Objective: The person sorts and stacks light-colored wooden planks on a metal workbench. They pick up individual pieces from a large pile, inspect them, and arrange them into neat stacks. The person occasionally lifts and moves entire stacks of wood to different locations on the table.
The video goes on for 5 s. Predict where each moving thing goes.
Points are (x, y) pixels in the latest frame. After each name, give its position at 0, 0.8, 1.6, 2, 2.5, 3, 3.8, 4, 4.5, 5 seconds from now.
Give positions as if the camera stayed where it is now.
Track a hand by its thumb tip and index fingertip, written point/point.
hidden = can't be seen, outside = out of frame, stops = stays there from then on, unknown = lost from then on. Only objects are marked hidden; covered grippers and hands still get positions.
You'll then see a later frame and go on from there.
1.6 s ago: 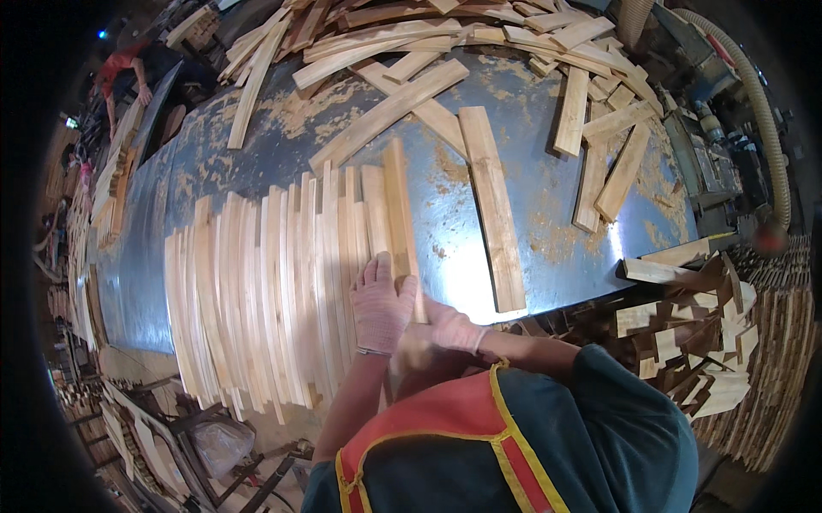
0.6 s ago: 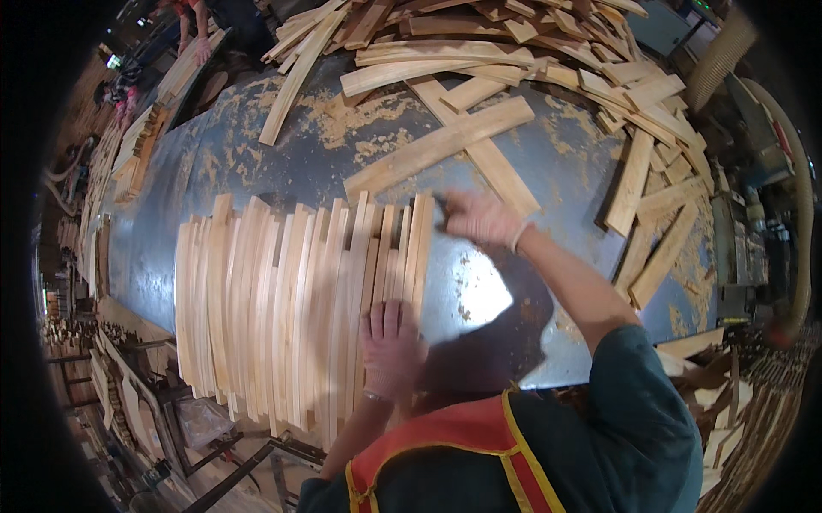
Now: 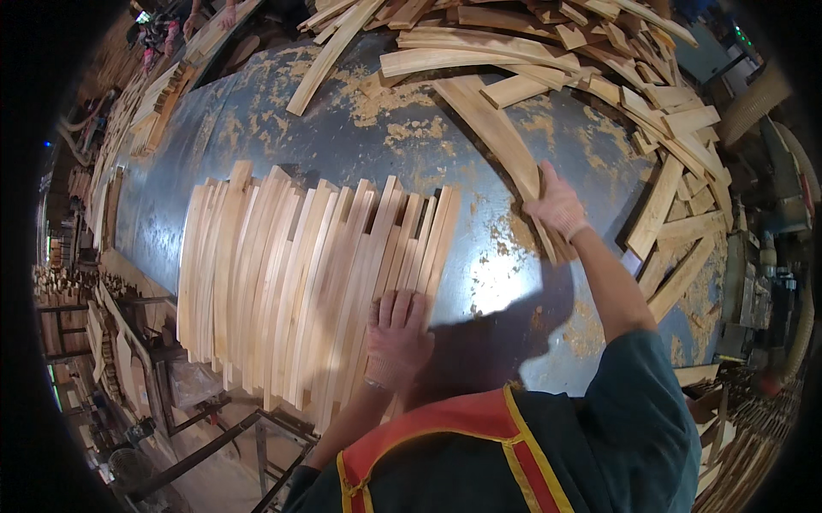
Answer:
long pale wooden plank: (509, 156) (460, 370) (703, 458) hidden hidden hidden hidden hidden hidden hidden
light wooden plank: (501, 160) (432, 332) hidden hidden hidden hidden hidden hidden hidden hidden
wide pale wooden plank: hidden hidden hidden hidden (481, 2) (480, 39) (402, 339) (421, 331) hidden hidden
bundle of a dozen planks: hidden hidden hidden hidden hidden hidden (405, 310) (409, 315) (439, 299) (443, 268)
left hand: (426, 331)/(420, 297) (349, 428)/(325, 409) (435, 427)/(444, 409) (430, 422)/(439, 402) (395, 294)/(366, 259) (403, 307)/(375, 273) (337, 377)/(304, 364) (303, 403)/(312, 400) (377, 326)/(367, 311) (402, 292)/(372, 244)
right hand: (525, 206)/(544, 166) (469, 384)/(461, 358) (639, 457)/(646, 445) (664, 453)/(666, 444) (539, 195)/(539, 186) (496, 121)/(527, 105) (439, 295)/(460, 264) (442, 290)/(475, 262) (456, 273)/(488, 251) (478, 244)/(495, 214)

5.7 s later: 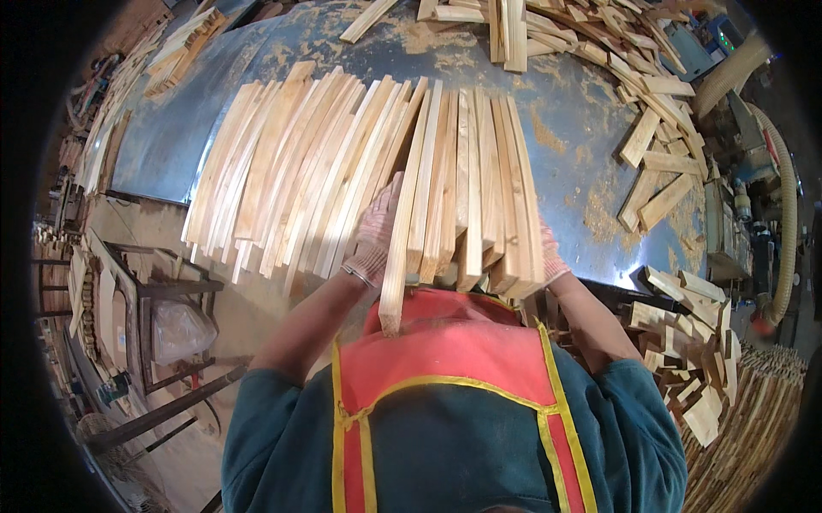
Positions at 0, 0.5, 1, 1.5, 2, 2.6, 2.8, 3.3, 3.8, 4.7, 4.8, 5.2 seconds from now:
long row of pale planks on edge: (298, 169) (298, 169) (341, 168) (267, 161) (190, 158) (191, 148) stops
bundle of a dozen planks: (465, 192) (449, 193) (458, 184) (384, 165) (240, 134) hidden hidden hidden hidden hidden hidden hidden
pair of reddish pale planks: hidden hidden hidden hidden hidden hidden hidden hidden (790, 388) (750, 415) (753, 418) (752, 410)
left hand: (410, 212)/(408, 181) (375, 244)/(377, 211) (500, 230)/(496, 213) (405, 170)/(398, 171) (248, 164)/(245, 143) (317, 196)/(319, 162) (365, 231)/(379, 198) (498, 241)/(530, 220) (615, 283)/(649, 267) (730, 361)/(715, 355) (728, 368)/(713, 360) (716, 378)/(702, 359)
right hand: (513, 207)/(508, 193) (503, 197)/(520, 186) (507, 216)/(507, 213) (412, 153)/(421, 173) (245, 134)/(251, 135) unknown

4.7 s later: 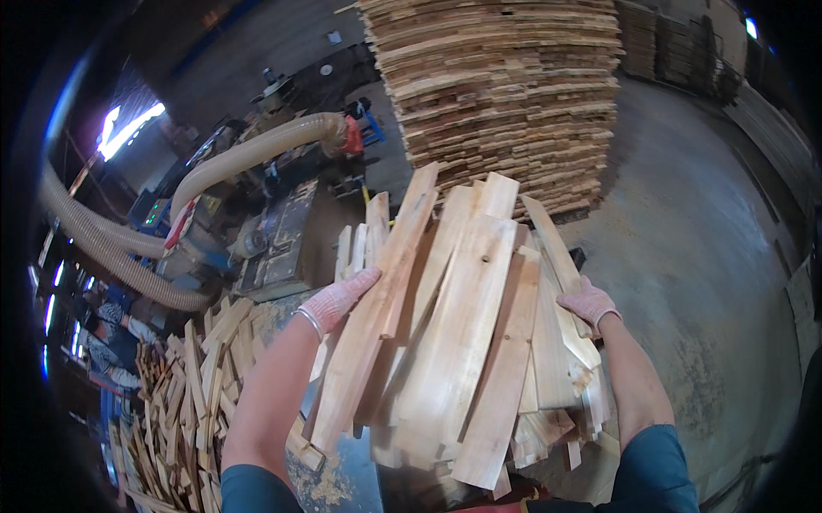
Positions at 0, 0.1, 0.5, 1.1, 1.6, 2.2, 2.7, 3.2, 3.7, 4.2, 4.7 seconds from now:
pair of reddish pale planks: (375, 308) (370, 304) (358, 328) (311, 365) (316, 378) outside outside outside outside outside outside
pair of knotty pale planks: (560, 276) (560, 264) (560, 311) (530, 293) (531, 303) (473, 354) outside outside outside outside outside
left hand: (374, 271)/(386, 285) (382, 273)/(391, 290) (401, 306)/(398, 317) (410, 333)/(387, 309) (438, 346)/(394, 294) (343, 478)/(343, 422) outside outside outside outside outside
right hand: (562, 302)/(580, 287) (564, 299)/(581, 283) (564, 319)/(568, 300) (536, 282)/(524, 266) (521, 285)/(515, 263) (512, 389)/(480, 312) outside outside outside outside outside

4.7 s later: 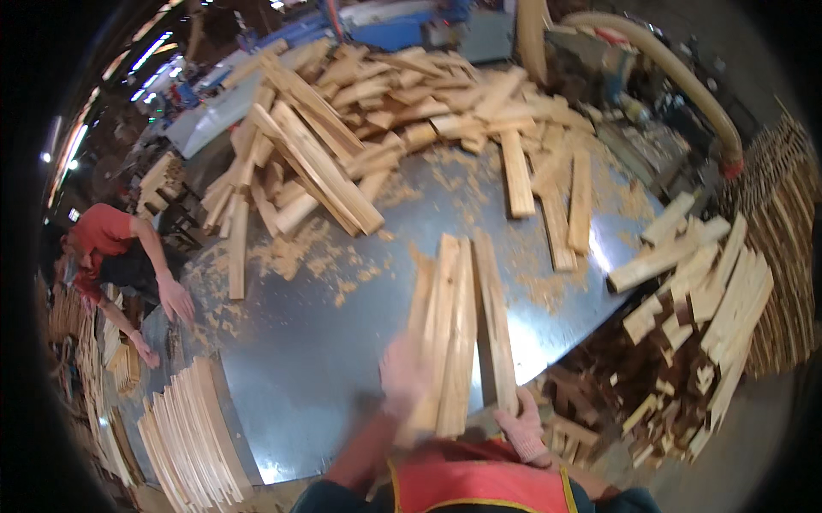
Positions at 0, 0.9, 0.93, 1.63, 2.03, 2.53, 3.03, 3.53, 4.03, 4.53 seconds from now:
pair of reddish pale planks: (439, 333) (440, 333) (448, 331) (524, 335) (524, 335) (524, 335) (524, 335) (524, 335) (524, 335) (367, 363)
pair of knotty pale planks: (495, 321) (466, 337) (470, 336) hidden hidden hidden hidden hidden hidden hidden
bunch of broad pale planks: hidden hidden hidden (751, 309) (729, 316) (720, 301) (679, 336) (496, 337) (485, 331) (479, 329)
left hand: (431, 361)/(416, 333) (455, 370)/(434, 346) (459, 368)/(436, 341) (399, 371)/(366, 331) (693, 309)/(684, 266) (712, 297)/(701, 284) (661, 360)/(661, 342) (487, 359)/(490, 348) (342, 351)/(341, 341) (372, 342)/(370, 338)
right hand: (495, 412)/(516, 390) (446, 379)/(464, 358) (448, 381)/(464, 362) (669, 373)/(684, 348) (745, 331)/(754, 338) (730, 306)/(728, 322) (683, 366)/(685, 355) (525, 344)/(532, 322) (502, 352)/(522, 317) (400, 385)/(416, 364)

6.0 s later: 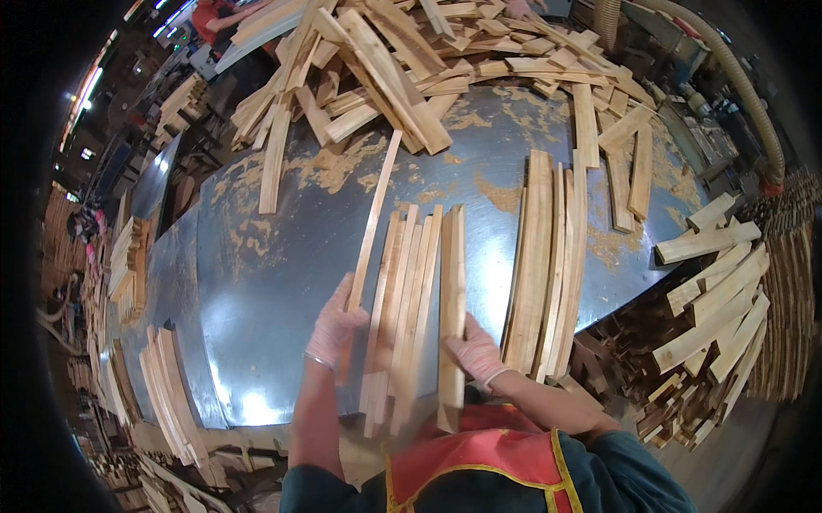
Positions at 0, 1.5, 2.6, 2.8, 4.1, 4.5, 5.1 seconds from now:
bunch of broad pale planks: (546, 267) (573, 262) (576, 267) (576, 272) hidden hidden hidden
left hand: (367, 317)/(363, 280) (407, 348)/(400, 308) (407, 330)/(379, 301) (506, 339)/(486, 309) (332, 336)/(321, 304) (351, 339)/(349, 302) (353, 293)/(342, 269)
right hand: (448, 337)/(456, 316) (539, 319)/(562, 279) (561, 275)/(573, 252) (579, 296)/(596, 277) (457, 358)/(481, 322) (454, 338)/(454, 337) (436, 340)/(449, 340)

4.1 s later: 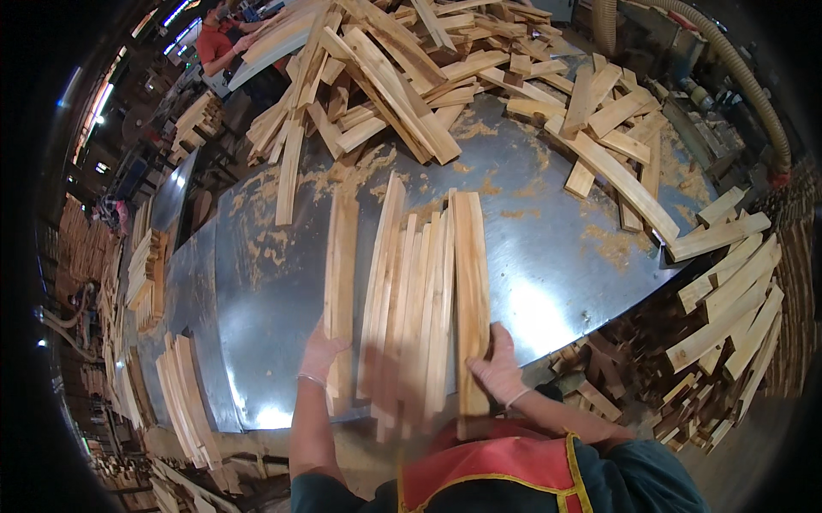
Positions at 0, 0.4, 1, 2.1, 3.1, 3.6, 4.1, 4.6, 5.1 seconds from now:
pair of reddish pale planks: (408, 314) (411, 313) (402, 321) hidden (418, 293) (418, 293) (418, 293) hidden hidden
long whitish wooden plank: (719, 236) (719, 236) (719, 236) (742, 236) (578, 257) (333, 285) hidden hidden hidden
yellowish wooden plank: hidden hidden hidden (709, 323) (620, 291) (484, 288) hidden hidden hidden
left hand: (346, 342)/(335, 312) (364, 345)/(362, 309) (366, 301)/(355, 278) (689, 266)/(691, 230) (512, 328)/(524, 299) (331, 357)/(319, 324) (354, 329)/(341, 324) (517, 279)/(505, 245) (723, 305)/(731, 261)
right hand: (469, 362)/(492, 327) (465, 343)/(465, 342) (447, 345)/(460, 346) (679, 364)/(676, 364) (594, 354)/(592, 338) (480, 343)/(496, 330) (431, 345)/(450, 322) (709, 287)/(724, 265) (750, 364)/(762, 362)

